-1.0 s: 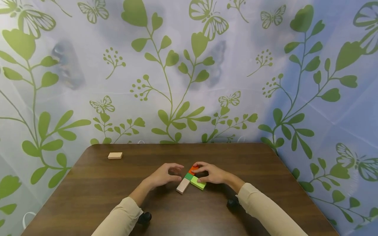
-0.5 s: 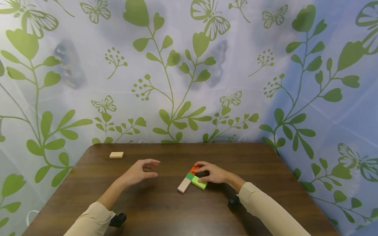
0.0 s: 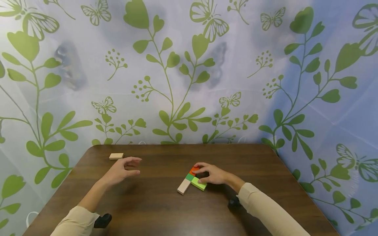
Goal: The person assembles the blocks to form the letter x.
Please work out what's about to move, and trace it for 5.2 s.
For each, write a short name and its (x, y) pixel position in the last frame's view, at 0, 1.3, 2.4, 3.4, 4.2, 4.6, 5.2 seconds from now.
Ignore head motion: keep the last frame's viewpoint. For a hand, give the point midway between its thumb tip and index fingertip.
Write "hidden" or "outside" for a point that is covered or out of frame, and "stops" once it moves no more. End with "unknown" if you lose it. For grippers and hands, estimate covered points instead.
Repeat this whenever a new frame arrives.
plain light wooden block: (116, 156) (116, 156) (119, 158) (138, 160) (147, 164) (159, 166) (173, 171)
left hand: (143, 166) (115, 155) (119, 161) (139, 161) (148, 165) (160, 166) (174, 171)

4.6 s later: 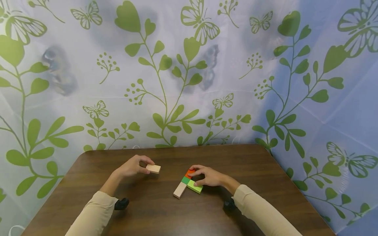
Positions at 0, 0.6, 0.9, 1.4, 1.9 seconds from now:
plain light wooden block: (153, 168) (167, 173) (172, 175) (175, 176) (177, 176)
left hand: (154, 170) (169, 174) (173, 176) (176, 177) (178, 177)

